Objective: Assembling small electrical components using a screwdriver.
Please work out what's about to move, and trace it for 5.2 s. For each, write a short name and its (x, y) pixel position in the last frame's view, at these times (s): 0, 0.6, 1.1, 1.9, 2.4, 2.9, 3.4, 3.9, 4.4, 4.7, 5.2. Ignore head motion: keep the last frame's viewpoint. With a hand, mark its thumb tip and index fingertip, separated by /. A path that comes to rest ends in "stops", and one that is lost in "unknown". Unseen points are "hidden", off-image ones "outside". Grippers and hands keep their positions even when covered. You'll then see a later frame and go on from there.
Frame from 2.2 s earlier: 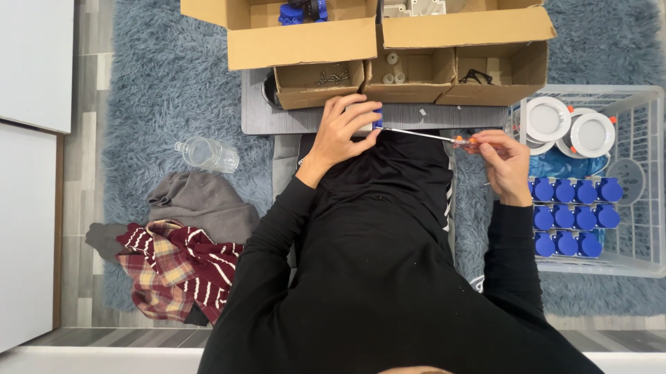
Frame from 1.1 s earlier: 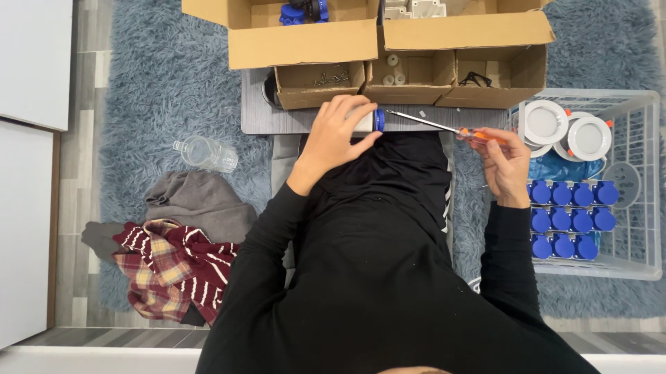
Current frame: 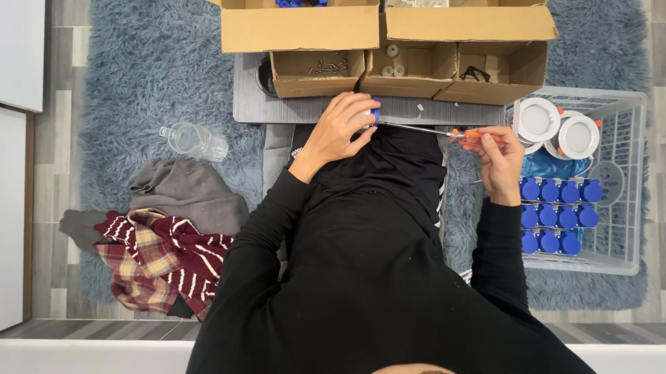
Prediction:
orange-handled screwdriver: (445, 133) (444, 137) (441, 137) (438, 137) (444, 139) (446, 144) (388, 168) (382, 173) stops
left hand: (379, 127)/(375, 120) (379, 126)/(375, 120) (378, 126)/(377, 121) (371, 125)/(376, 120) (376, 123)/(376, 120) (380, 123)/(386, 120) (320, 75)/(318, 76) (374, 143)/(390, 114) (380, 139)/(394, 107) (377, 138)/(386, 107) (378, 136)/(386, 106)
right hand: (489, 134)/(483, 128) (483, 135)/(476, 131) (464, 145)/(470, 133) (461, 142)/(464, 131) (477, 139)/(469, 134) (482, 145)/(473, 140) (414, 171)/(410, 163) (394, 182)/(391, 171) stops

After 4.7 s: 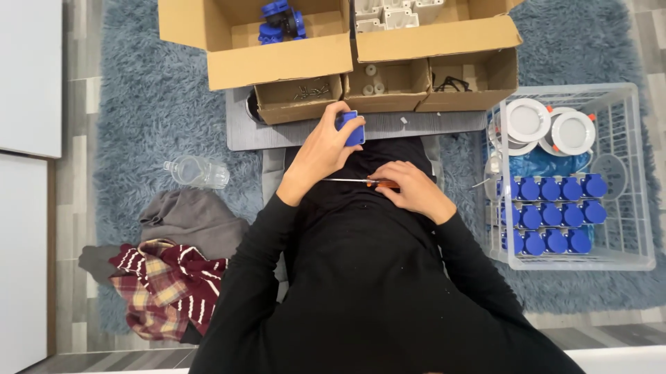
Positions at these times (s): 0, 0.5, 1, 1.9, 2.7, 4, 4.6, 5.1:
orange-handled screwdriver: (364, 181) (364, 183) (373, 182) (373, 182) (373, 182) (388, 172) (383, 179) (376, 183)
blue flip-lid socket with black back: (352, 129) (349, 128) (362, 167) (340, 155) (328, 147) (309, 157) (309, 159) (303, 160)
thin black gasket: hidden hidden (372, 165) (439, 93) (435, 80) stops
left hand: (358, 149)/(363, 119) (360, 146)/(362, 117) (375, 185)/(371, 164) (360, 166)/(338, 148) (317, 143)/(327, 127) (327, 147)/(324, 145) (323, 144)/(321, 154) (318, 142)/(317, 156)
right hand: (377, 192)/(373, 181) (377, 192)/(373, 182) (380, 155)/(375, 143) (467, 97)/(454, 99) (431, 125)/(429, 127) (402, 181)/(403, 170) (402, 183)/(390, 180) (388, 191)/(383, 181)

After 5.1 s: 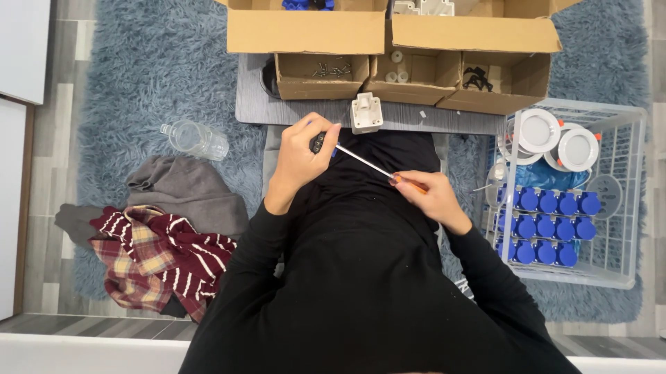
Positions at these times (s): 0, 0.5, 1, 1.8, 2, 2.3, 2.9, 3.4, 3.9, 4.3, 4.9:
orange-handled screwdriver: (388, 176) (389, 171) (395, 171) (393, 172) (387, 178) (384, 174) (384, 174) (385, 175) (379, 180) (373, 180) (374, 173)
blue flip-lid socket with black back: (322, 143) (321, 140) (326, 142) (324, 139) (323, 140) (320, 137) (314, 137) (316, 138) (317, 138) (312, 137) (309, 137)
left hand: (339, 125)/(335, 140) (337, 121)/(334, 137) (341, 125)/(338, 136) (341, 123)/(335, 138) (339, 123)/(336, 137) (336, 119)/(334, 132) (329, 119)/(326, 130) (334, 123)/(327, 134) (332, 119)/(329, 136) (322, 115)/(321, 134) (322, 117)/(319, 133)
right hand: (397, 184)/(393, 174) (395, 183)/(397, 169) (402, 182)/(401, 170) (401, 183)/(401, 170) (397, 189)/(389, 186) (390, 186)/(388, 172) (392, 185)/(394, 172) (391, 184)/(392, 169) (394, 186)/(384, 182) (383, 184)/(375, 188) (384, 182)/(376, 179)

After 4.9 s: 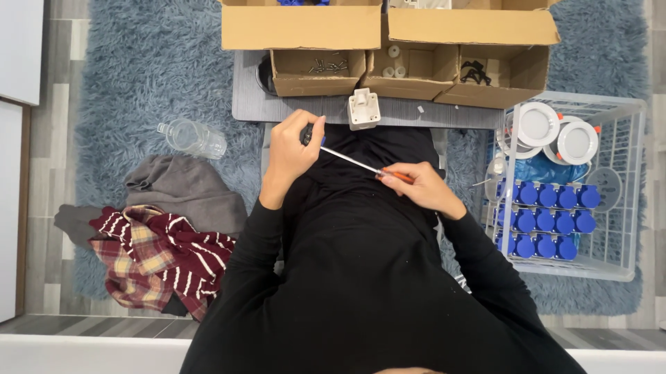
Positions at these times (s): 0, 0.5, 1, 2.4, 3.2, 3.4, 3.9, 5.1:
orange-handled screwdriver: (376, 171) (375, 164) (387, 165) stops
blue flip-lid socket with black back: (310, 135) (312, 137) (327, 147) (332, 155) (344, 150) (345, 153) (348, 154) (340, 147)
left hand: (323, 115)/(321, 131) (330, 120)/(323, 132) (344, 136)/(338, 142) (355, 148)/(348, 149) (359, 168)/(355, 134) (348, 153)/(359, 140) (336, 140)/(362, 136) (322, 127)/(353, 128)
right hand: (386, 180)/(378, 177) (387, 167)/(391, 158) (418, 365)/(383, 367) outside outside outside/(408, 369) outside/(427, 365) (338, 181)/(337, 133)

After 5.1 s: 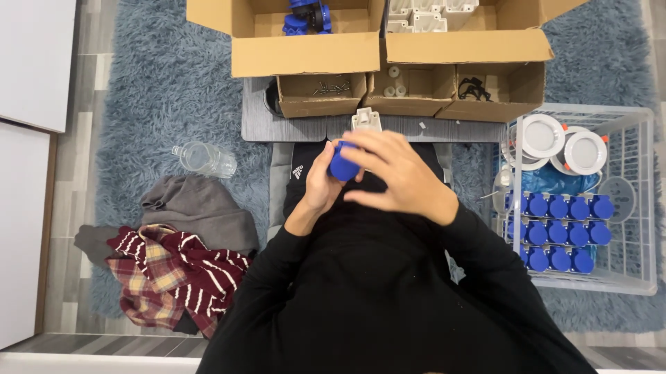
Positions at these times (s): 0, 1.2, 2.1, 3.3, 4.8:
blue flip-lid socket with black back: (344, 161) (364, 177) (356, 179) (354, 158) hidden
left hand: (327, 143)/(357, 142) (346, 160)/(374, 184) (338, 155)/(363, 178) (369, 173)/(361, 142) (353, 119)/(341, 102)
right hand: (343, 194)/(339, 148) (392, 147)/(381, 152) (374, 186)/(367, 163) (357, 176)/(367, 144) (414, 142)/(418, 126)

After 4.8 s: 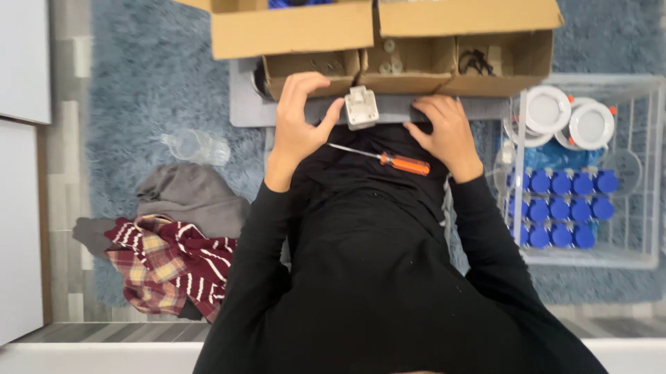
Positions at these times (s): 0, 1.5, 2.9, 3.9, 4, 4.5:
left hand: (342, 101)/(329, 83) (367, 122)/(349, 92) (367, 123)/(350, 97) stops
right hand: (409, 122)/(414, 105) (354, 96)/(349, 94) (356, 98)/(350, 99) stops

